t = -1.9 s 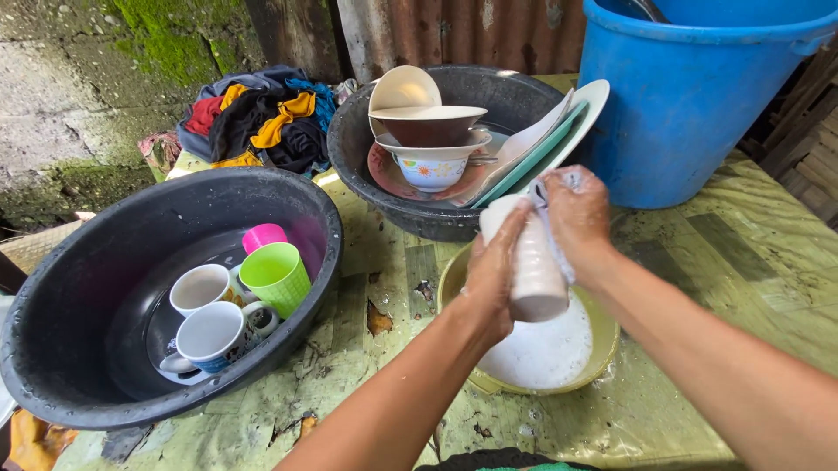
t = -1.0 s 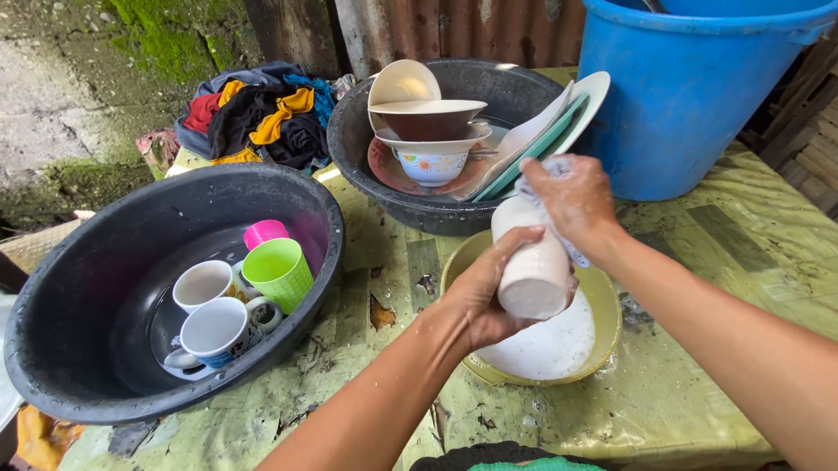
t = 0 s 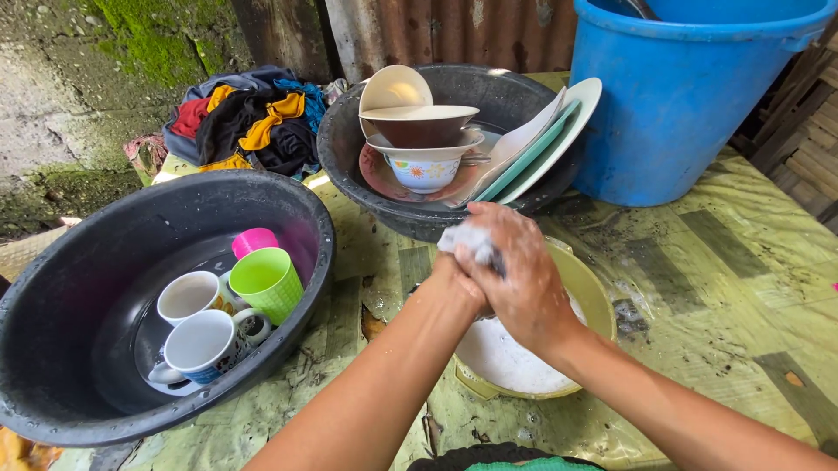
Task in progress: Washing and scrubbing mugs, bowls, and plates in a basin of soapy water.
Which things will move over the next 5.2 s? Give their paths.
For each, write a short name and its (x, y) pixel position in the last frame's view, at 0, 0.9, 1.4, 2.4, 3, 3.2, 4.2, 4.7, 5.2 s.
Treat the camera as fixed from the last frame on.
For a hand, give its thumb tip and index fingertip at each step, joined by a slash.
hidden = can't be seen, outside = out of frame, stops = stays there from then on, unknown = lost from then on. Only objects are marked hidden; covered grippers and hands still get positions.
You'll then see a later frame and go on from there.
white ribbed plastic cup: (500, 261) (505, 291) (476, 269) (489, 267) (481, 265) (481, 251) (483, 246) (494, 253) (503, 243)
soapy pale grey dishcloth: (471, 243) (532, 236) (512, 348) (523, 204) hidden hidden (532, 202) (542, 196) hidden
left hand: (475, 230)/(498, 226) (503, 249)/(531, 291) (445, 237)/(451, 269) (468, 250)/(489, 262) (440, 264)/(468, 265) (449, 250)/(476, 257) (448, 241)/(478, 242) (460, 246)/(486, 253) (471, 240)/(500, 248)
right hand: (474, 232)/(490, 206) (528, 203)/(534, 224) (529, 362)/(502, 337) (478, 238)/(495, 243) (482, 208)/(488, 246) (478, 261)/(507, 249) (525, 201)/(513, 168) (540, 180)/(539, 164) (528, 187)/(539, 194)

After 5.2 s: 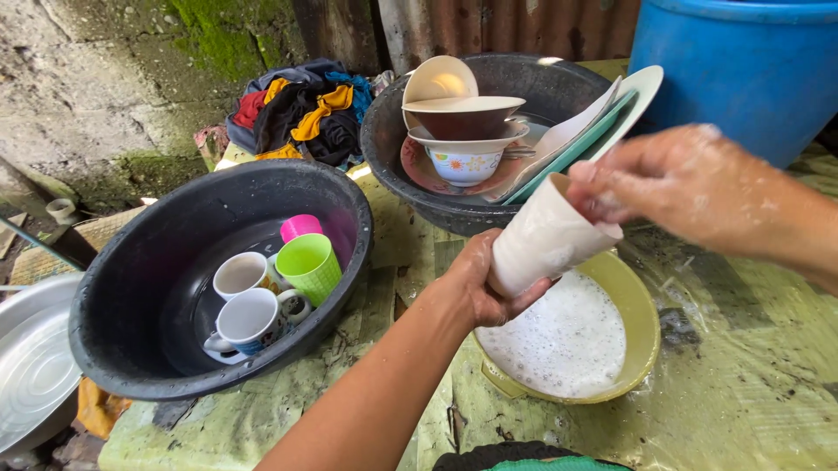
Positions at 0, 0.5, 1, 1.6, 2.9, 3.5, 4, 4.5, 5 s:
white ribbed plastic cup: (547, 237) (564, 244) (554, 238) (564, 230) (584, 253) (566, 245) (548, 234) (548, 250) (552, 262)
left hand: (514, 232)/(544, 242) (528, 217)/(549, 235) (521, 210)/(537, 227) (522, 210)/(543, 220) (540, 217)/(560, 240) (530, 196)/(532, 207) (526, 195)/(534, 210) (532, 202)/(544, 212) (536, 225)/(545, 243)
right hand: (578, 180)/(589, 188) (562, 230)/(543, 232) (544, 258)/(559, 221) (568, 190)/(572, 207) (595, 227)/(544, 243) (577, 207)/(538, 218) (569, 197)/(572, 207) (571, 234)/(532, 232) (560, 272)/(557, 269)

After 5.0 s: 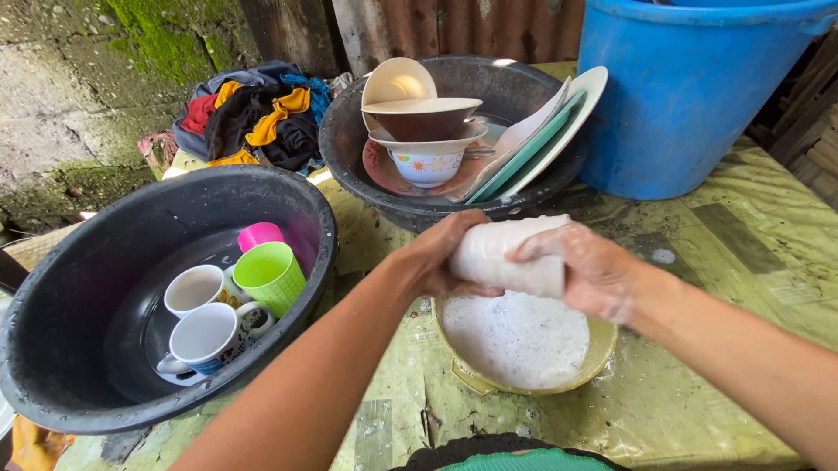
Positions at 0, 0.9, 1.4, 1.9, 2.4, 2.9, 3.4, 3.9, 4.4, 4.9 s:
white ribbed plastic cup: (511, 256) (498, 258) (506, 301) (349, 226) (254, 250) (270, 267) stops
soapy pale grey dishcloth: hidden hidden (564, 284) (514, 298) (511, 306) (513, 310) (513, 280) (522, 310) (583, 169) (523, 110)
brown bowl with white inside: (422, 119) (422, 119) (422, 119) (422, 119) (422, 119) (422, 119) (435, 108) (394, 58) (411, 166) (528, 235)
left hand: (493, 221)/(503, 239) (482, 210)/(485, 224) (520, 261)/(551, 309) (367, 205)/(297, 194) (284, 248)/(245, 248) (385, 138)/(378, 113) (435, 111)/(417, 103) outside/(368, 9) (379, 111)/(396, 110) (523, 206)/(531, 202)
right hand: (517, 265)/(514, 263) (499, 269)/(473, 244) (500, 238)/(499, 253) (502, 322)/(508, 275) (519, 297)/(518, 277) (529, 298)/(525, 285) (525, 275)/(514, 260) (542, 311)/(525, 298) (596, 128)/(558, 133) (503, 111)/(491, 120)

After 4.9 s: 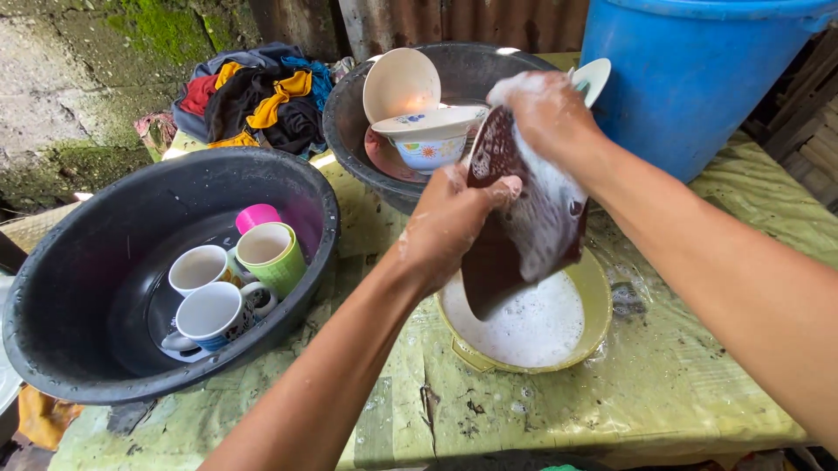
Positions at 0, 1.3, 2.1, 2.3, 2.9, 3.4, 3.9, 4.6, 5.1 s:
soapy pale grey dishcloth: (521, 94) (514, 158) (545, 183) (543, 200) (521, 177) (539, 144) (540, 154) (560, 245) (545, 197)
brown bowl with white inside: (521, 216) (521, 258) (530, 258) (523, 256) (520, 254) (535, 248) (532, 244) (503, 202) (516, 194)
left hand: (517, 187)/(525, 184) (517, 220)/(532, 212) (530, 227)/(539, 222) (528, 221)/(537, 220) (468, 149)/(504, 180) (533, 190)/(537, 190) (520, 171)/(525, 193) (426, 152)/(452, 163) (420, 125)/(452, 141)
right hand: (501, 94)/(490, 103) (475, 140)/(475, 162) (532, 127)/(513, 136) (531, 145)/(507, 135) (504, 133)/(498, 103) (506, 110)/(524, 129) (506, 122)/(516, 134) (590, 202)/(586, 200) (532, 96)/(540, 109)

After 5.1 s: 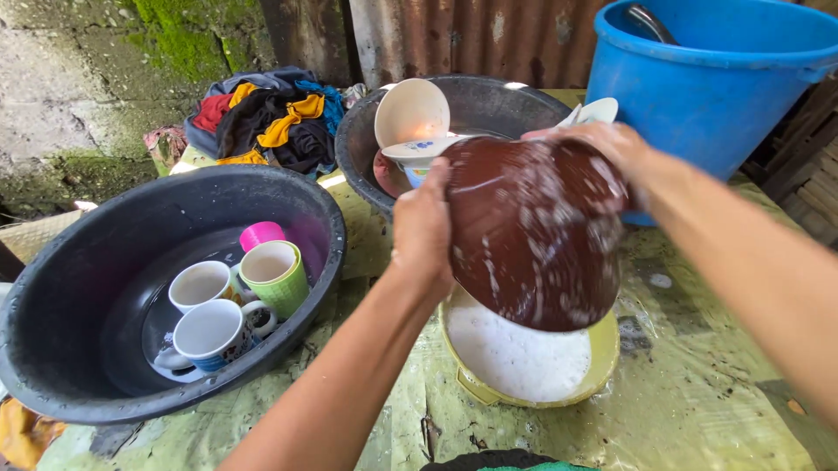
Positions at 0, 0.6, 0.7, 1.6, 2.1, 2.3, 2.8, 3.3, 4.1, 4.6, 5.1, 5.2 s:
soapy pale grey dishcloth: (555, 234) (538, 167) (535, 154) (556, 170) (587, 224) (558, 174) (577, 265) (575, 168) (523, 344) (515, 147) (502, 205) (480, 246)
brown bowl with white inside: (530, 230) (518, 230) (536, 230) (499, 238) (506, 240) (532, 262) (504, 205) (534, 246) (433, 214) (465, 213) (465, 211) (475, 214)
left hand: (440, 159)/(469, 176) (461, 135)/(478, 161) (467, 140)/(483, 168) (413, 178)/(434, 180) (432, 175)/(452, 178) (468, 175)/(482, 185) (406, 154)/(430, 160) (432, 224)/(495, 222) (365, 197)/(384, 192) (398, 195)/(413, 189) (403, 203)/(423, 190) (407, 195)/(428, 188)
right hand: (545, 137)/(552, 149) (498, 132)/(494, 100) (508, 122)/(495, 118) (546, 161)/(531, 154) (566, 189)/(569, 192) (533, 173)/(532, 163) (589, 215)/(564, 214) (598, 182)/(559, 164) (527, 353)/(516, 329) (521, 121)/(489, 123) (517, 235)/(482, 200) (461, 265)/(468, 219)

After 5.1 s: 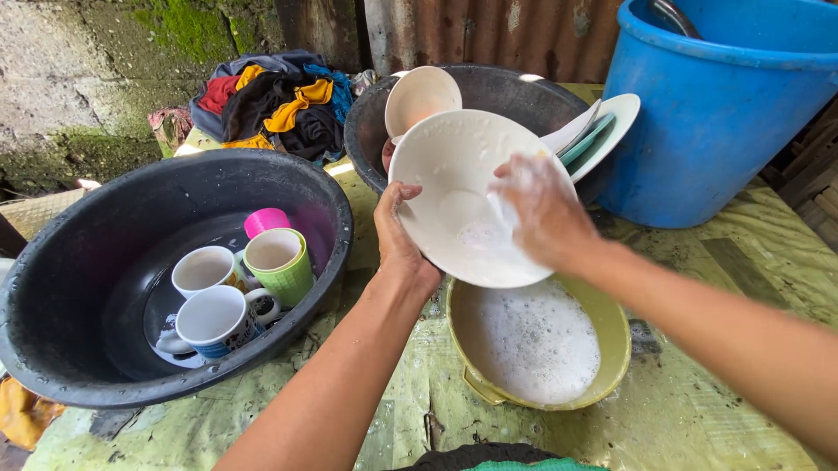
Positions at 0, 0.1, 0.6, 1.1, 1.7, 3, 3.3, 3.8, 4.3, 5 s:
soapy pale grey dishcloth: (515, 194) (491, 236) (517, 233) (485, 231) (474, 252) (485, 236) (456, 218) (467, 223) (506, 225) (468, 234)
brown bowl with white inside: (479, 199) (489, 201) (501, 213) (528, 214) (497, 195) (490, 175) (504, 177) (488, 171) (479, 175) (482, 188)
left hand: (416, 187)/(435, 175) (420, 180)/(440, 174) (419, 171)/(457, 163) (453, 151)/(484, 159) (434, 176)/(454, 185) (428, 163)/(450, 173) (449, 144)/(456, 153) (428, 162)/(449, 176) (436, 145)/(450, 163) (420, 190)/(443, 202)
right hand: (529, 225)/(494, 188) (470, 254)/(479, 207) (498, 250)/(490, 212) (466, 251)/(454, 220) (481, 276)/(471, 219) (494, 260)/(472, 211) (455, 262)/(461, 188) (467, 242)/(449, 193) (515, 254)/(460, 198) (477, 258)/(443, 205)

